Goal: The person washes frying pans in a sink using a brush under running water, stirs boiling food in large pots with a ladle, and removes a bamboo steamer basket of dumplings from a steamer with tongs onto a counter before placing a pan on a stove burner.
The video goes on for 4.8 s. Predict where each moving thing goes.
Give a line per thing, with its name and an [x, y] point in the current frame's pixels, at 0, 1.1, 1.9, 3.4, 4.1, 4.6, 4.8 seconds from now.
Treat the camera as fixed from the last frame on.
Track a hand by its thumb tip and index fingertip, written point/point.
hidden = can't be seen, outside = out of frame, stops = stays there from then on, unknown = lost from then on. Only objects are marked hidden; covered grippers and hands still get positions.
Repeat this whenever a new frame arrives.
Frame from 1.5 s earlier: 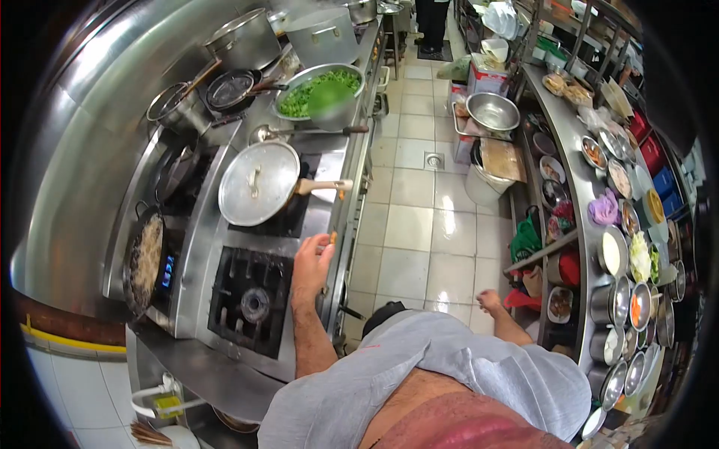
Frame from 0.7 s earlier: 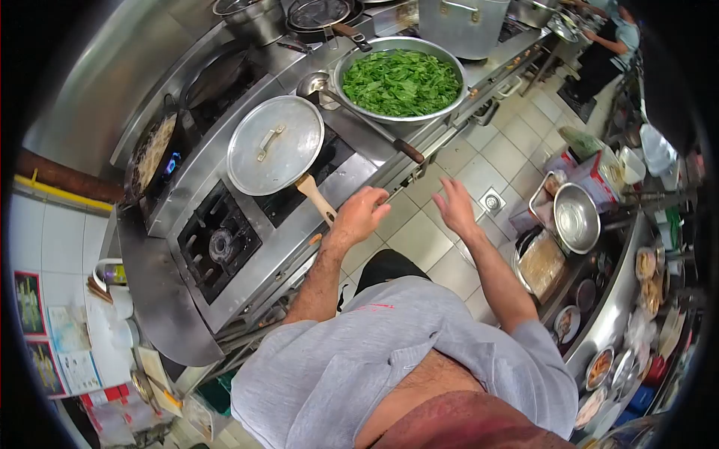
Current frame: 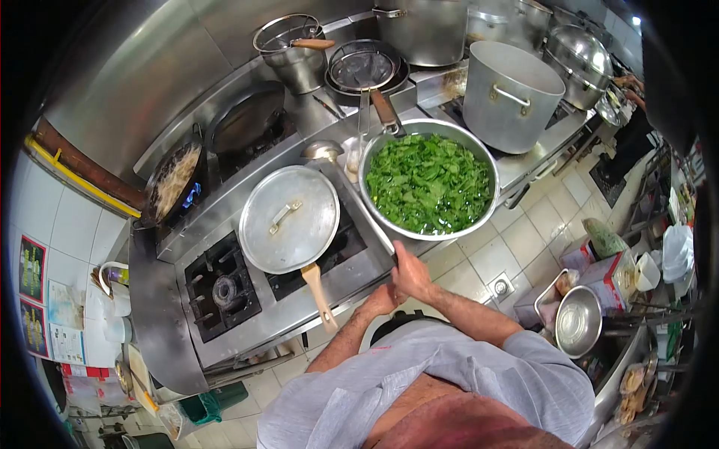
long steel ladle with wooden handle: [355, 200] [583, 77] [543, 80] [552, 73] [560, 31] outside outside
left hand: [406, 298]/[402, 287] [554, 199]/[550, 194] [532, 137]/[529, 136] [521, 124]/[517, 122] [516, 119]/[512, 119] [504, 139]/[499, 139] [502, 144]/[496, 143]
right hand: [397, 269]/[398, 243] [619, 134]/[618, 117] [571, 64]/[569, 63] [601, 108]/[596, 96] [598, 69]/[582, 57] [501, 8]/[501, 7] outside/[497, 1]

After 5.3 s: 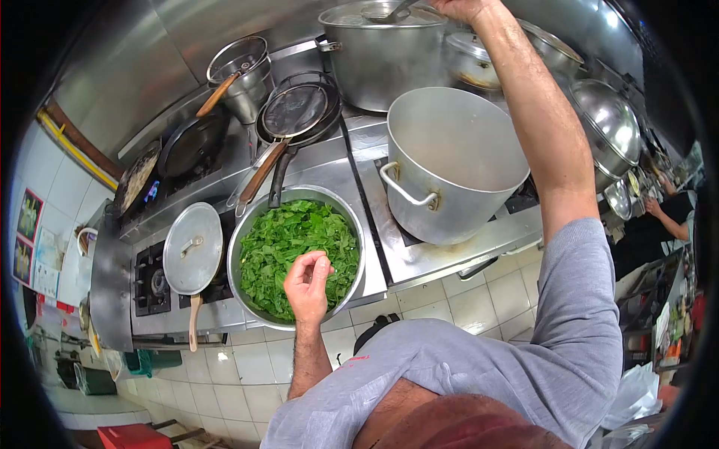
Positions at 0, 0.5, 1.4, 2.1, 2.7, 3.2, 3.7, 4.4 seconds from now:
long steel ladle with wooden handle: [401, 8] [549, 80] [418, 20] [387, 6] [554, 106] [532, 93] [400, 17] [400, 3]
left hand: [324, 260]/[323, 255] [365, 269]/[365, 263] [326, 278]/[325, 273] unknown
right hand: outside [609, 96]/[600, 100] [440, 47]/[435, 35] outside [609, 138]/[585, 126] [557, 156]/[546, 119] [420, 33]/[421, 30] outside

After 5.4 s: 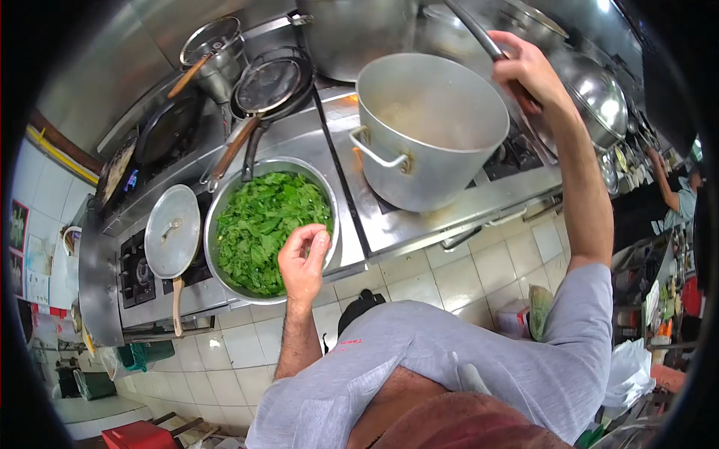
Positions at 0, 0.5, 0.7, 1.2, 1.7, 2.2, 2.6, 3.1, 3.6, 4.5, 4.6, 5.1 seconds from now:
long steel ladle with wooden handle: [477, 31] outside outside outside [520, 110] [443, 7] outside outside [527, 34] outside outside outside
left hand: [324, 235]/[323, 231] [269, 239]/[268, 234] [267, 239]/[267, 234] [295, 246]/[295, 240] [346, 248]/[344, 241] [309, 230]/[309, 226] [268, 236]/[266, 231] [278, 239]/[278, 234] [340, 246]/[339, 241] [295, 236]/[293, 232] [285, 236]/[284, 231] [268, 237]/[268, 232]
right hand: [501, 74]/[488, 42] outside outside outside [566, 197]/[553, 154] [468, 41]/[455, 16] outside outside [589, 51]/[575, 54] [426, 13]/outside [404, 3]/outside outside

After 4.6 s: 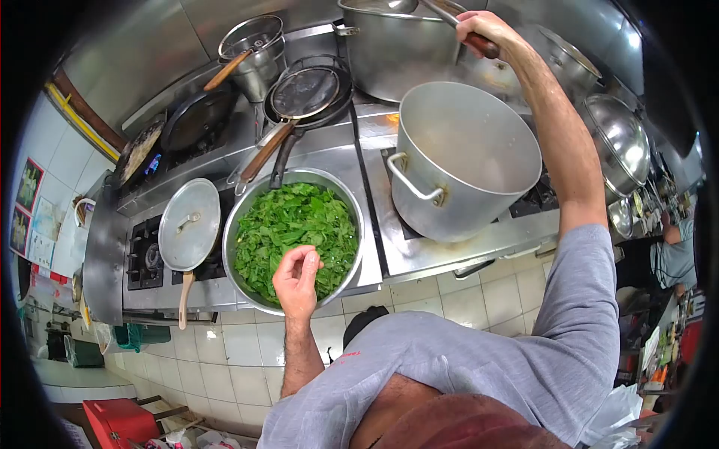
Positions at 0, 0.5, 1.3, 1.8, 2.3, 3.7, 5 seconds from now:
long steel ladle with wooden handle: [438, 12] outside [565, 122] [523, 193] [305, 255] [361, 253] [225, 269]
left hand: [314, 255]/[313, 250] [297, 253]/[296, 248] [363, 311]/[362, 305] [307, 330]/[309, 323] [215, 327]/[218, 321] [249, 301]/[234, 286] [231, 318]/[234, 304]
right hand: [460, 34]/[455, 28] outside [636, 174]/[618, 162] [529, 320]/[546, 273] [368, 324]/[359, 292] [375, 315]/[382, 291] [239, 310]/[256, 301]

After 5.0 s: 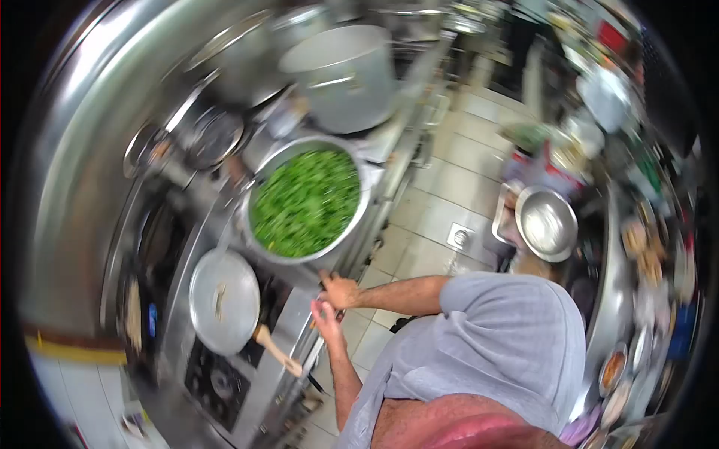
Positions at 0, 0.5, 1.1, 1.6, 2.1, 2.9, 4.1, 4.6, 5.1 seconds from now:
long steel ladle with wooden handle: [281, 258] [332, 261] hidden hidden hidden hidden hidden hidden hidden
long metal tongs: hidden [635, 147] [636, 152] [615, 154] [591, 69] [531, 17] outside outside outside
left hand: [324, 304]/[315, 300] [423, 250]/[418, 246] [522, 146]/[520, 141] [540, 83]/[540, 80] [560, 72]/[563, 63] outside outside stops
right hand: [323, 294]/[327, 275] [602, 157]/[604, 158] [622, 162]/[623, 168] [633, 163]/[630, 165] [605, 83]/[605, 82] [546, 21]/[539, 21] outside outside outside

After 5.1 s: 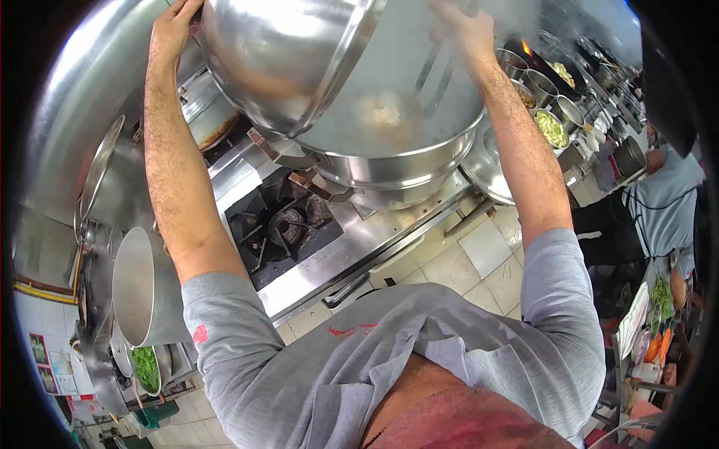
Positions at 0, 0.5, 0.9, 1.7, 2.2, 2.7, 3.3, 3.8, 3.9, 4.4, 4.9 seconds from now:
long metal tongs: [443, 62] [559, 67] [659, 309] [602, 394] [593, 414] outside outside hidden hidden hidden hidden
domed steel steamer lid: [286, 54] [307, 62] [389, 90] stops
bamboo basket of dumplings: [385, 118] [434, 68] [562, 248] [525, 317] [522, 326] [516, 372] outside outside outside outside hidden
left hand: outside outside outside [481, 320]/[516, 350] [479, 320]/[513, 352] [465, 375]/[494, 396] outside outside outside outside outside

